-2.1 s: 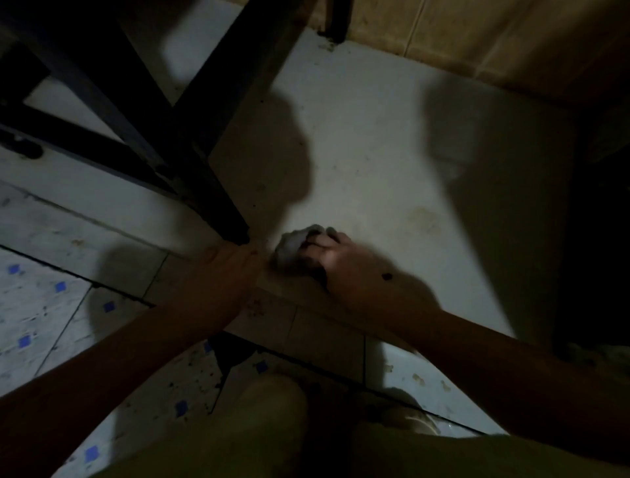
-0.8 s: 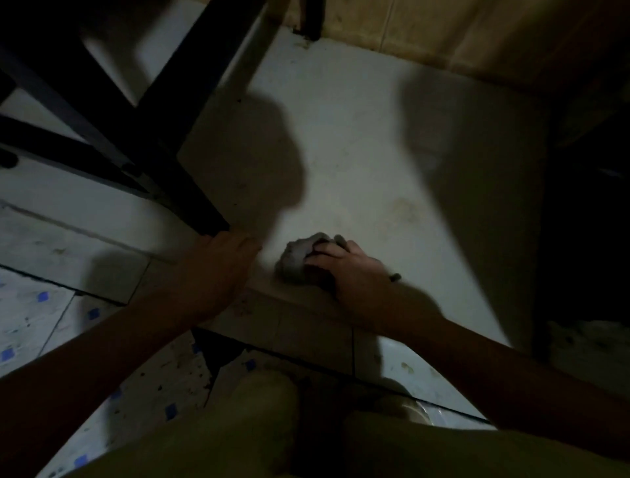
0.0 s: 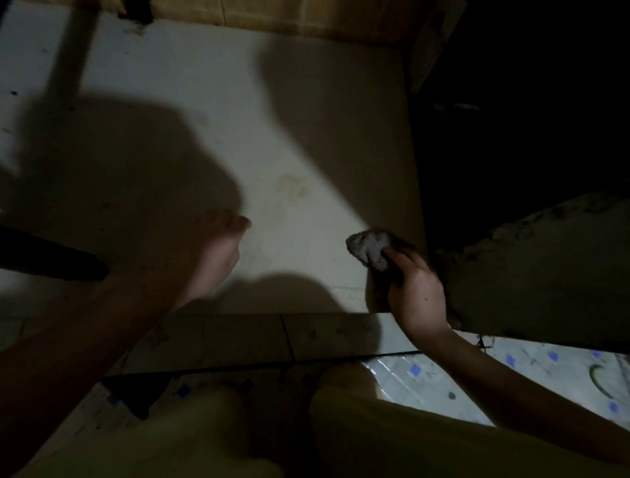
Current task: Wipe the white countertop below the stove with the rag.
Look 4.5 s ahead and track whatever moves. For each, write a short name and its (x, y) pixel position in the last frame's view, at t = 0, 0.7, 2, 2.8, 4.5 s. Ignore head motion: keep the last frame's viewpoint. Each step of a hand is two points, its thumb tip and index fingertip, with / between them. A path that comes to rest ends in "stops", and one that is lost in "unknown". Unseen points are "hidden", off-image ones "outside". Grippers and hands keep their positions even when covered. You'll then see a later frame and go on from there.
gray cleaning rag: (374, 250) (214, 273) (367, 283) (251, 256) (314, 212)
left hand: (218, 245)/(233, 229) (102, 322)/(122, 280) (249, 239)/(263, 229) (140, 296)/(152, 271) (190, 182)/(201, 185)
right hand: (398, 276)/(385, 245) (240, 301)/(221, 272) (390, 314)/(372, 279) (279, 273)/(262, 249) (325, 239)/(320, 209)

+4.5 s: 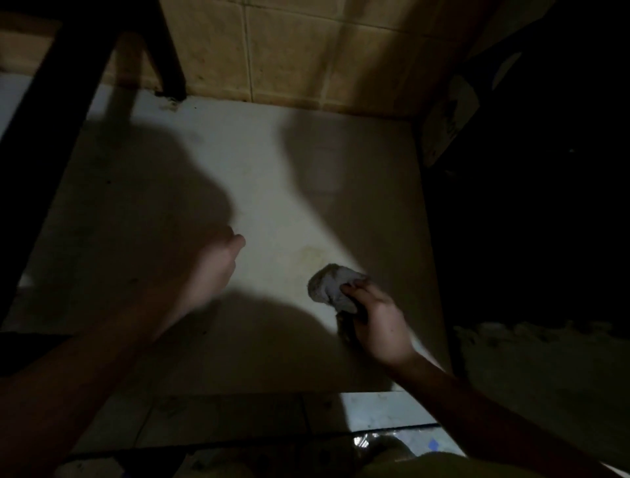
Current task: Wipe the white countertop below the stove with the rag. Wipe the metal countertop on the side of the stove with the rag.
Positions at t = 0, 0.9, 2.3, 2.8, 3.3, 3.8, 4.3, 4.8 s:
gray cleaning rag: (335, 286) (224, 359) hidden hidden hidden hidden hidden hidden
left hand: (219, 257)/(227, 257) (90, 429)/(99, 382) unknown
right hand: (346, 313)/(341, 283) (234, 365)/(228, 354) unknown

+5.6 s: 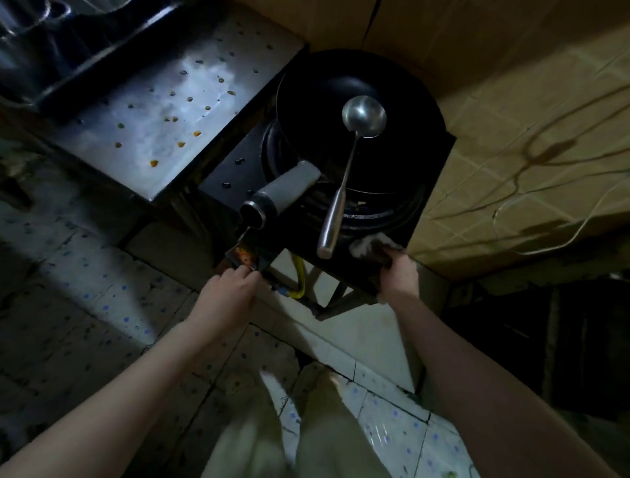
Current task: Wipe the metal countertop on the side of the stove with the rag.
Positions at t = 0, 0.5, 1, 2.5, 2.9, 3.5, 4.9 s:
gray cleaning rag: (374, 247) (351, 257) (292, 249) (222, 181) (235, 150) (193, 167) (163, 136)
left hand: (251, 295)/(260, 278) (271, 282)/(278, 269) (193, 238)/(203, 225) (134, 140)/(148, 138) (111, 128)/(129, 127) (78, 124)/(97, 123) (17, 133)/(32, 127)
right hand: (391, 265)/(379, 247) (357, 282)/(348, 258) (306, 275)/(302, 249) (229, 199)/(232, 178) (236, 171)/(245, 148) (201, 186)/(206, 161) (165, 142)/(173, 133)

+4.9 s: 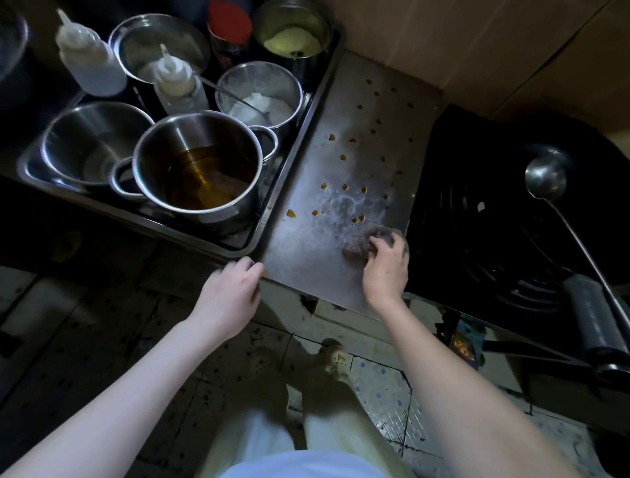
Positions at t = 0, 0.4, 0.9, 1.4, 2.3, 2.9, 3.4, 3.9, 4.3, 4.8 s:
gray cleaning rag: (366, 244) (288, 229) (372, 224) (303, 204) (309, 188) (371, 174) (335, 161) (355, 151) (338, 137) (384, 129)
left hand: (256, 288)/(262, 275) (242, 290)/(250, 274) (257, 277)/(262, 266) (260, 274)/(265, 260) (283, 267)/(286, 254) (304, 241)/(304, 231) (313, 211)/(317, 200) (320, 196)/(323, 185) (320, 188)/(322, 179) (329, 180)/(329, 172)
right hand: (375, 253)/(373, 237) (294, 249)/(281, 234) (385, 234)/(379, 220) (304, 218)/(294, 206) (312, 201)/(303, 189) (383, 182)/(373, 168) (352, 164)/(337, 156) (368, 154)/(358, 144) (351, 141)/(339, 134) (395, 133)/(390, 122)

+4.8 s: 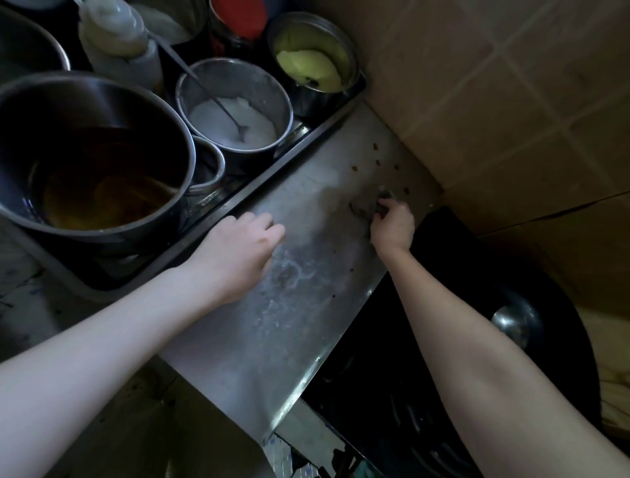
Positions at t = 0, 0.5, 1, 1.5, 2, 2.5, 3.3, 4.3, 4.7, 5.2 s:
gray cleaning rag: (370, 204) (315, 174) (361, 166) (391, 177) (360, 147) (382, 146) (301, 225) (219, 250) (227, 251) (166, 294)
left hand: (273, 244)/(279, 233) (277, 233)/(283, 222) (299, 217)/(304, 207) (310, 203)/(315, 191) (298, 214)/(303, 203) (295, 217)/(303, 206) (242, 276)/(251, 262) (112, 332)/(132, 309) (69, 353)/(93, 325) (26, 358)/(60, 332)
right hand: (379, 214)/(379, 200) (328, 188)/(319, 173) (373, 179)/(367, 164) (402, 189)/(402, 175) (371, 160)/(365, 147) (390, 158)/(392, 146) (306, 248)/(298, 228) (242, 272)/(234, 246) (257, 268)/(249, 242) (196, 312)/(195, 281)

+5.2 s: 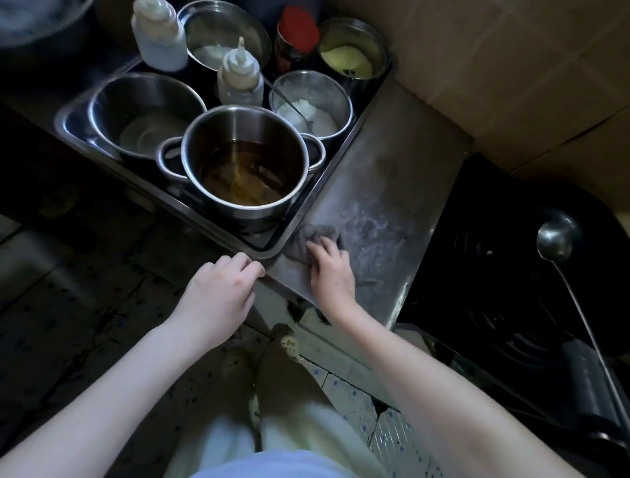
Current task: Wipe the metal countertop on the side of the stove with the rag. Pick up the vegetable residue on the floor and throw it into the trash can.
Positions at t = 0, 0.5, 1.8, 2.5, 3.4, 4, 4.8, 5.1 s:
gray cleaning rag: (310, 242) (313, 249) (368, 314) hidden hidden hidden hidden hidden
left hand: (248, 290)/(258, 275) (265, 287)/(275, 273) (447, 391)/(465, 379) outside outside outside outside outside
right hand: (318, 261)/(310, 241) (324, 264)/(315, 243) (479, 449)/(487, 418) outside outside outside outside outside

